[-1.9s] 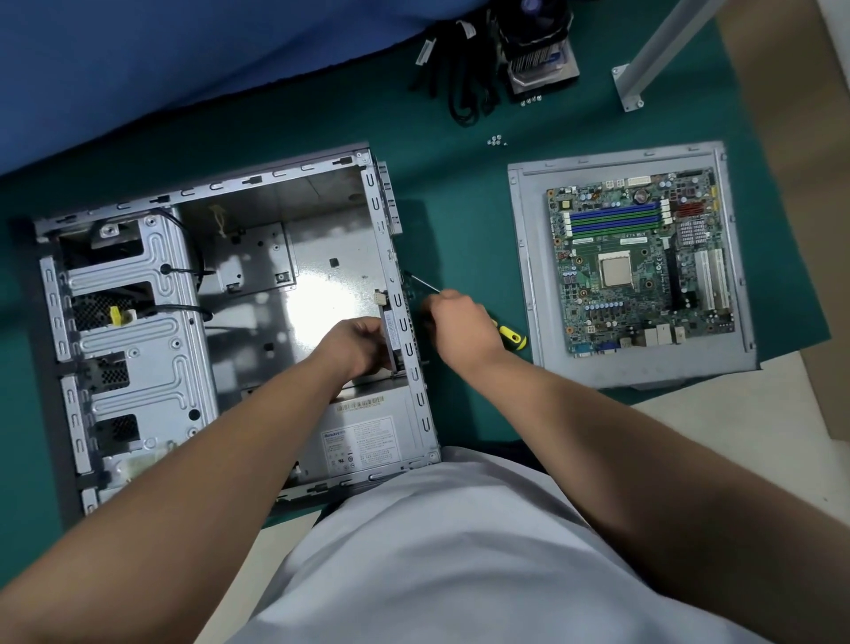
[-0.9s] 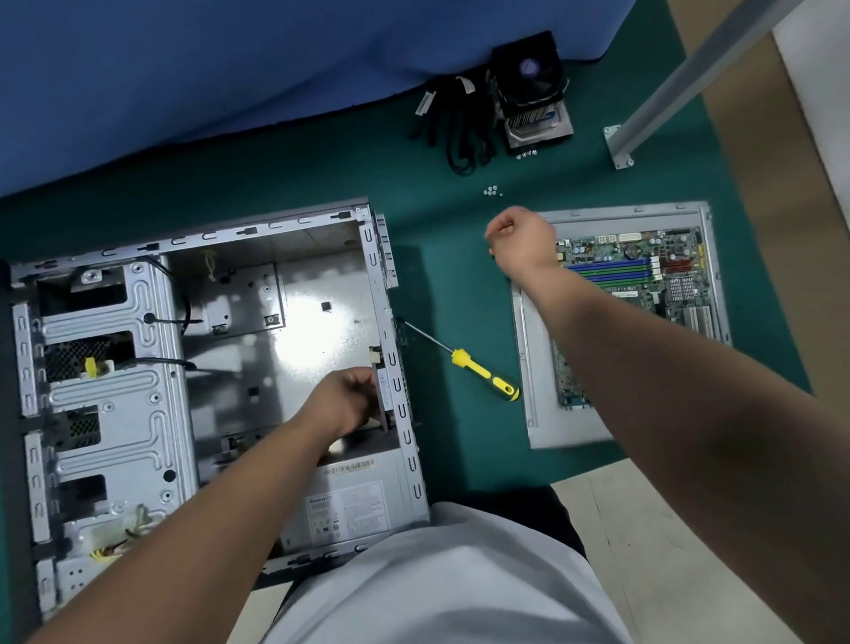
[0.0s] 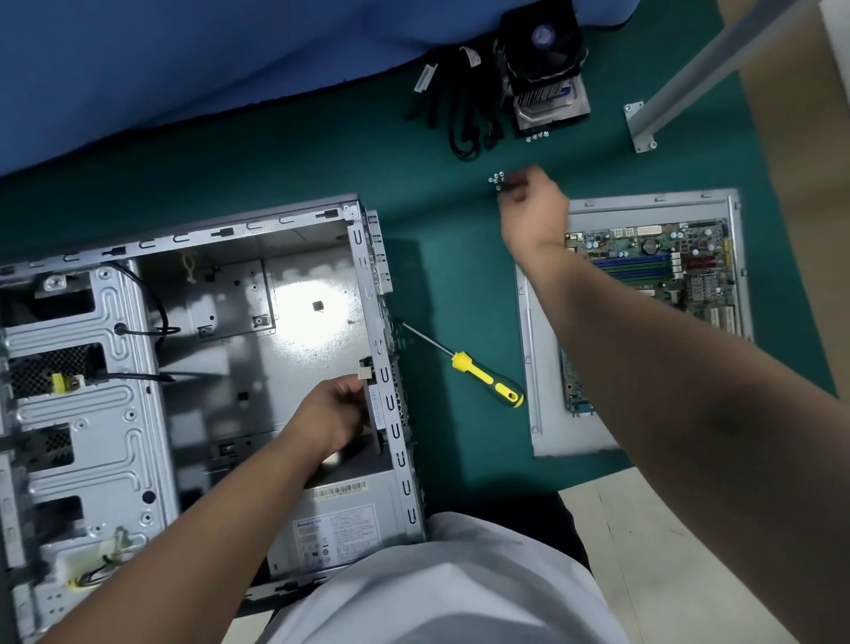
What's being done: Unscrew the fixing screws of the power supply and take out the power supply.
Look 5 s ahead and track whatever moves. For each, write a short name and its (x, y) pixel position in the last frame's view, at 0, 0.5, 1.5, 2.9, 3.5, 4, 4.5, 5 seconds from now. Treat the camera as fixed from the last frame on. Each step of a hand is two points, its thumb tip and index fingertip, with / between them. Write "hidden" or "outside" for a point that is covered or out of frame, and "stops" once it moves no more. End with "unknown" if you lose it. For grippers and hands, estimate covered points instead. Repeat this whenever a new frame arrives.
yellow and green screwdriver: (466, 364) (465, 363) (493, 342) (496, 397) stops
left hand: (364, 422)/(388, 415) (345, 405)/(368, 413) (370, 413)/(381, 402) (354, 425)/(379, 412) stops
right hand: (511, 204)/(505, 194) (475, 393)/(496, 362) (493, 334)/(525, 299) (522, 383)/(546, 372) (546, 363)/(538, 392) (550, 368)/(533, 374) (550, 355)/(525, 360) (547, 365)/(533, 369)

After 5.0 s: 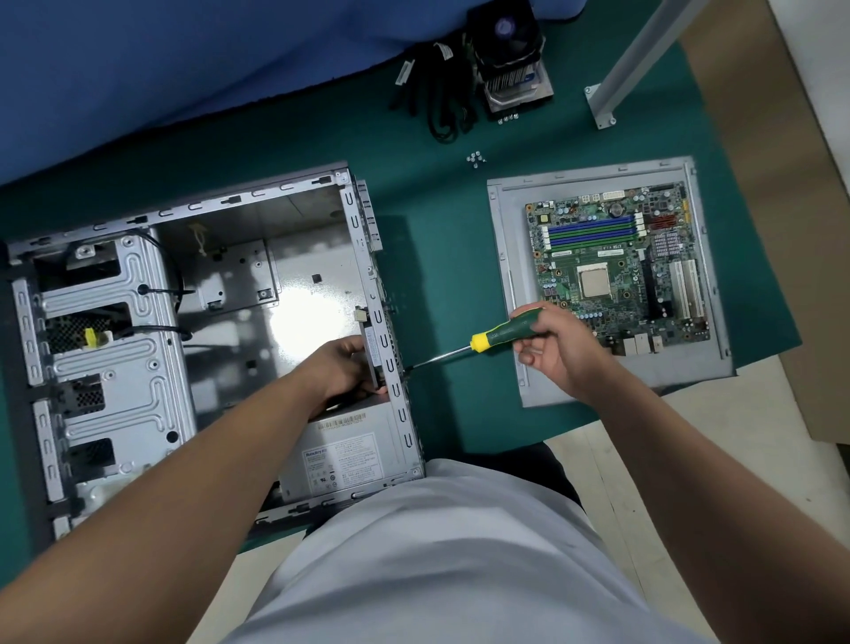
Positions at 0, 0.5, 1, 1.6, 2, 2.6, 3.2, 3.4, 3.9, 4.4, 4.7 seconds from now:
yellow and green screwdriver: (481, 343) (482, 346) (480, 339) (481, 340) (483, 346) (494, 338) (466, 317) stops
right hand: (526, 314)/(515, 322) (523, 309)/(519, 334) (529, 319)/(517, 323) (526, 324)/(513, 321) (522, 333)/(518, 328) (529, 333)/(522, 317) (480, 340)/(490, 325) (475, 343)/(488, 326) (405, 358)/(413, 373) (403, 365)/(408, 375) (413, 370)/(409, 376)

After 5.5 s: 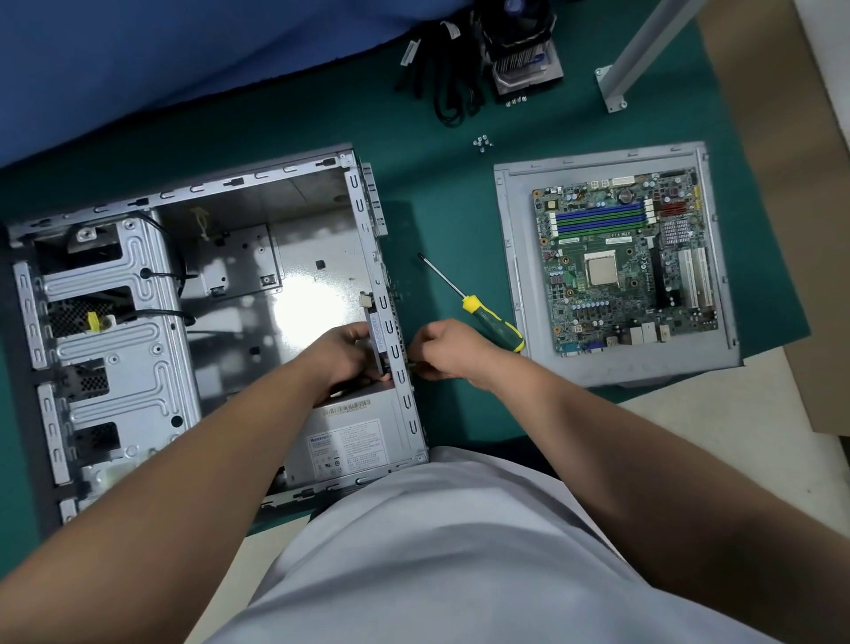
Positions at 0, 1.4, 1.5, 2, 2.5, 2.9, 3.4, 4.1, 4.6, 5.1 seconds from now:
black data cable with white tag: hidden hidden hidden hidden hidden hidden hidden (284, 296) (312, 314) (295, 249)
small silver screw: hidden (411, 365) (412, 363) (451, 282) (488, 156) (486, 151) hidden hidden hidden hidden
left hand: (369, 366)/(386, 355) (371, 363)/(388, 353) (371, 367)/(389, 353) (370, 368)/(390, 354) (371, 367)/(391, 355) (373, 379)/(394, 359) (362, 368)/(383, 354) (302, 309)/(293, 305) (322, 319)/(332, 360) (236, 270)/(242, 253)
right hand: (409, 354)/(410, 355) (421, 359)/(419, 354) (427, 354)/(422, 348) (462, 275)/(460, 268) (497, 157)/(493, 155) (493, 152)/(495, 145) (496, 220)/(485, 216) (296, 292)/(304, 300) (332, 262)/(350, 279) (367, 227)/(382, 223)

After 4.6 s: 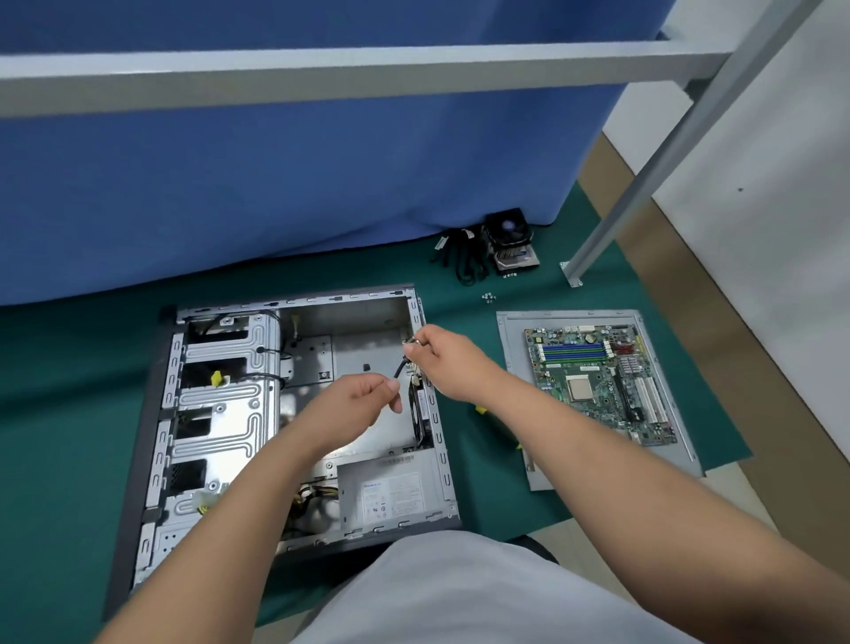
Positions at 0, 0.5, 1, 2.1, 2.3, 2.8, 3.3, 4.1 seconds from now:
yellow and green screwdriver: (482, 410) (482, 410) (482, 410) (482, 410) (482, 410) (482, 406) (517, 376) (526, 376)
black data cable with white tag: (401, 365) (395, 325) (396, 350) (456, 224) (449, 231) (442, 237) stops
left hand: (397, 378)/(398, 410) (343, 343)/(346, 334) (366, 312)/(368, 316) (360, 278)/(347, 306) (358, 280)/(346, 306) (375, 280)/(366, 291) (374, 301)/(364, 286) (323, 352)/(311, 318)
right hand: (407, 343)/(415, 356) (432, 324)/(440, 323) (419, 364)/(412, 360) (471, 258)/(469, 257) (467, 267)/(468, 263) (477, 411)/(482, 398) (523, 385)/(525, 374) (438, 339)/(443, 315)

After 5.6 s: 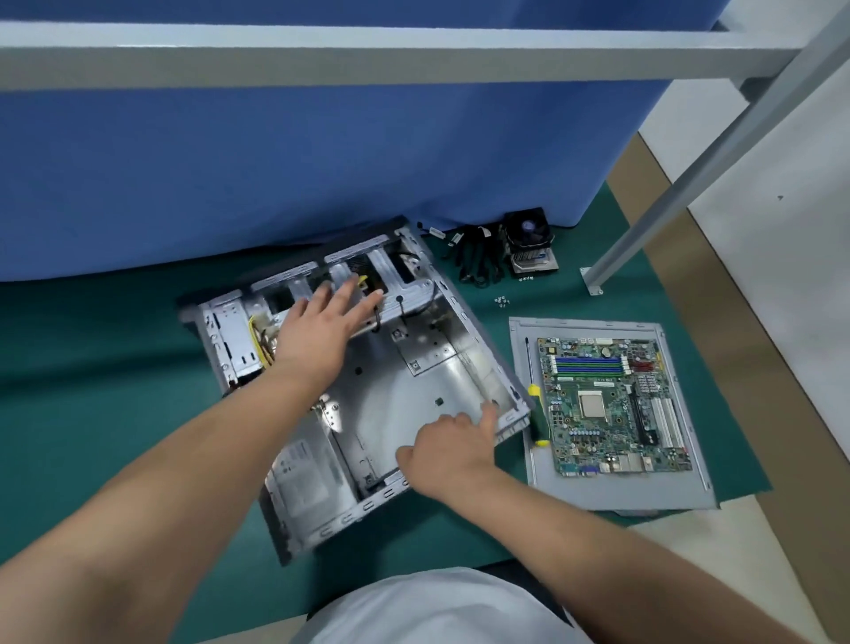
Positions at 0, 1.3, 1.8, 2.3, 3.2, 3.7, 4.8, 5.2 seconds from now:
yellow and green screwdriver: (534, 392) (534, 392) (534, 392) (534, 392) (534, 392) (530, 391) (346, 533) (332, 582)
open computer case: (361, 385) (375, 373) (383, 363) (384, 361) stops
black power supply lead with connector: hidden hidden (224, 418) (247, 297) (243, 314) stops
left hand: (321, 340)/(375, 283) (255, 365)/(278, 286) (266, 343)/(252, 356) (248, 290)/(243, 290) (331, 397)/(329, 380) (325, 396)/(326, 366) (328, 450)/(338, 437) (332, 499)/(339, 486)
right hand: (412, 440)/(437, 457) (494, 373)/(491, 355) (496, 363)/(496, 349) (496, 359)/(498, 347) (510, 337)/(503, 343) (532, 409)/(544, 387) (345, 542)/(342, 525) (332, 579)/(326, 588)

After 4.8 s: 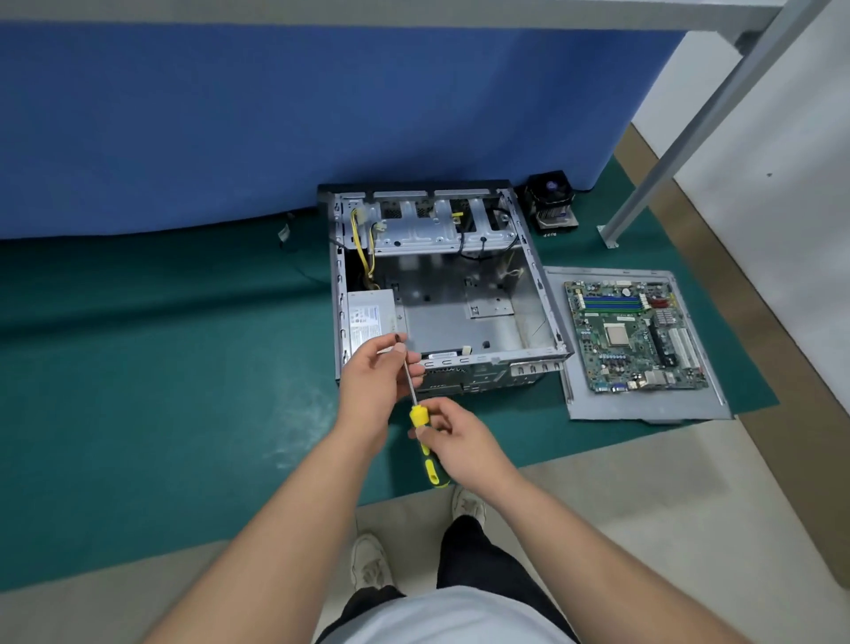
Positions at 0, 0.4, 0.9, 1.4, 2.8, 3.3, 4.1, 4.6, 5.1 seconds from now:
yellow and green screwdriver: (420, 416) (406, 465) (417, 456) (418, 454) (410, 460) stops
left hand: (397, 352)/(404, 342) (399, 400)/(403, 390) (405, 395)/(402, 385) (405, 392)/(403, 384) (406, 411)/(411, 412) (411, 410)/(416, 411) (410, 417)/(413, 415) (426, 413)/(419, 422) (405, 420)/(419, 421)
right hand: (417, 429)/(412, 416) (402, 469)/(397, 476) (414, 456)/(409, 461) (412, 456)/(409, 461) (392, 481)/(406, 483) (396, 478)/(399, 478) (386, 483)/(406, 481) (383, 492)/(419, 479) (396, 495)/(390, 490)

